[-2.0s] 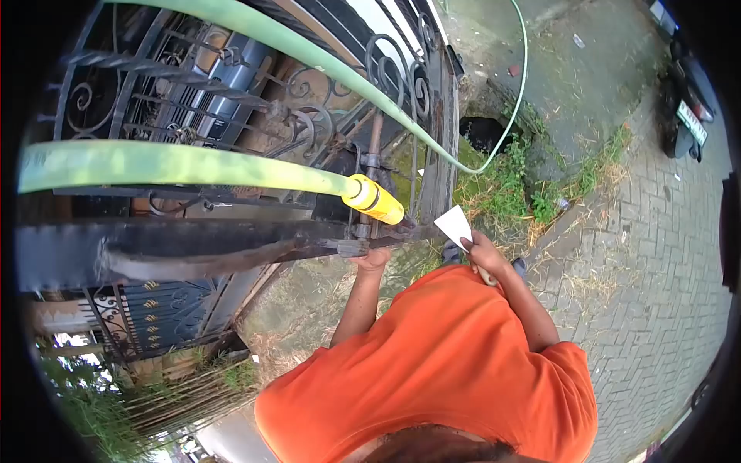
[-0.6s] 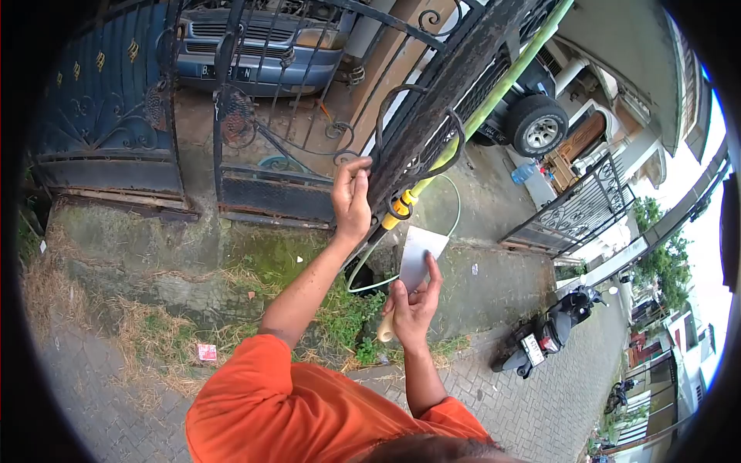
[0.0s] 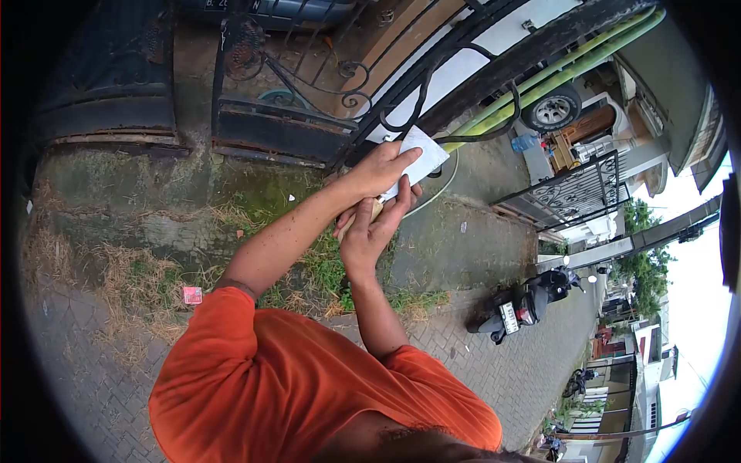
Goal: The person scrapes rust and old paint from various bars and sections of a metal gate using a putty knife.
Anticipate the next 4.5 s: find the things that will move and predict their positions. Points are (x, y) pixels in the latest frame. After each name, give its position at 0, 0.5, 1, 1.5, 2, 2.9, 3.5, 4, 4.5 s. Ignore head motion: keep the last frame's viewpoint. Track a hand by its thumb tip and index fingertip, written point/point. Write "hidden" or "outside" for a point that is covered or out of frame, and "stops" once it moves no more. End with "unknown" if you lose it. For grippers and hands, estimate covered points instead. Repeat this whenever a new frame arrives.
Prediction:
putty knife with wooden handle: (396, 176) (412, 148) (395, 158) (404, 153) (472, 105) (515, 68) (466, 99) (549, 42) (593, 11)
left hand: (418, 150)/(421, 162) (447, 114)/(441, 130) (421, 130)/(423, 152) (433, 127)/(429, 146) (496, 104)/(484, 119) (546, 53)/(540, 76) (498, 91)/(493, 109) (580, 30)/(574, 56) (599, 33)/(588, 54)
right hand: (370, 195)/(404, 177) (390, 169)/(412, 147) (371, 180)/(387, 169) (382, 173)/(391, 167) (456, 121)/(460, 118) (465, 85)/(499, 85) (411, 120)/(439, 121) (499, 69)/(538, 57) outside/(526, 8)

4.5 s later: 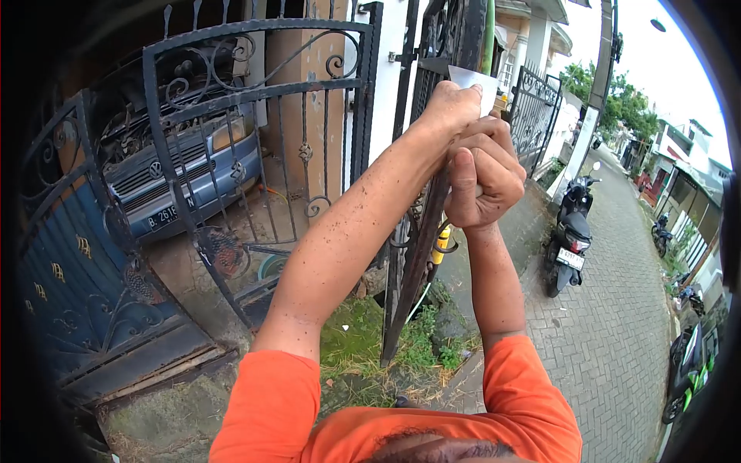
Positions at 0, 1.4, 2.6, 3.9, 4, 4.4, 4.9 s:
putty knife with wooden handle: (474, 93) (514, 153) (486, 152) (512, 10) (495, 54) outside outside
left hand: (478, 85)/(482, 109) (516, 173)/(502, 188) (455, 203)/(434, 176) (457, 187)/(424, 176) (452, 186)/(420, 175) (452, 188)/(420, 177) (441, 175)/(416, 176)
right hand: (455, 149)/(454, 163) (495, 215)/(522, 170) (483, 189)/(480, 145) (538, 33)/(516, 15) (524, 53)/(498, 44) outside outside

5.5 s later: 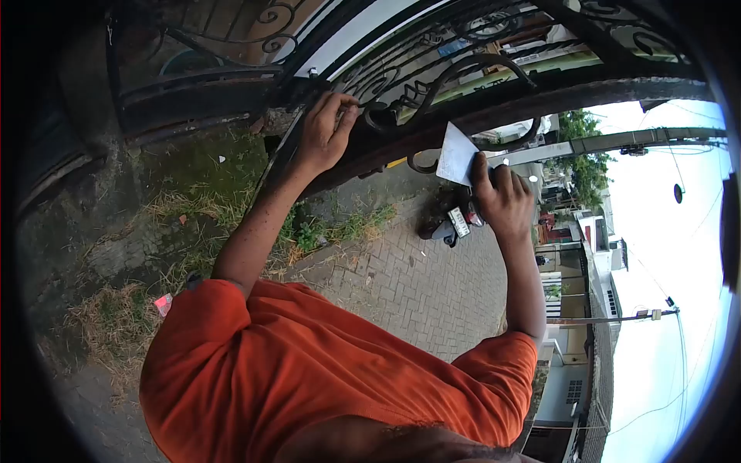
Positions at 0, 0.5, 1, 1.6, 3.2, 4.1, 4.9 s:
putty knife with wooden handle: (465, 162) (393, 180) (383, 181) (323, 210) (304, 223) (298, 223) (311, 224)
left hand: (352, 108)/(355, 103) (314, 155)/(322, 162) (314, 129)/(326, 115) (517, 145)/(558, 110) unknown
right hand: (493, 174)/(486, 150) (389, 198)/(402, 183) (374, 186)/(383, 189) (316, 220)/(325, 212) (307, 234)/(311, 229) (305, 234)/(308, 227) (312, 230)/(312, 221)

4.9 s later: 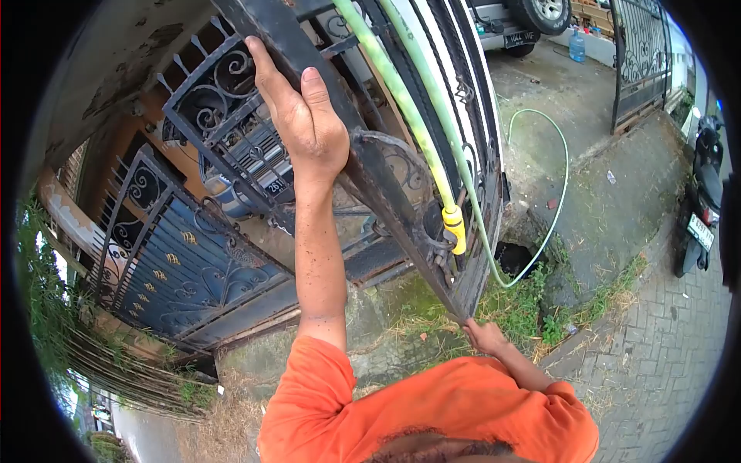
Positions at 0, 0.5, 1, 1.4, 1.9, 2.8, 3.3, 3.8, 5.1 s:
putty knife with wooden handle: (465, 324) (451, 300) (458, 311) (463, 317) (468, 324) hidden hidden hidden (478, 301)
left hand: (312, 68)/(254, 43) (344, 125)/(336, 108) unknown
right hand: (466, 329)/(467, 321) (465, 310)/(462, 303) unknown

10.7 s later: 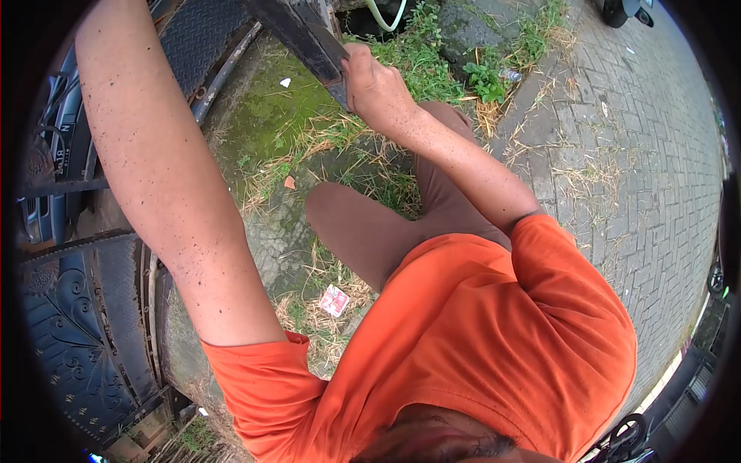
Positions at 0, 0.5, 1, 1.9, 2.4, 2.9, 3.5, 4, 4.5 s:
putty knife with wooden handle: hidden hidden (355, 57) (358, 67) (347, 47) (348, 53) (341, 59) (366, 90) (410, 40)

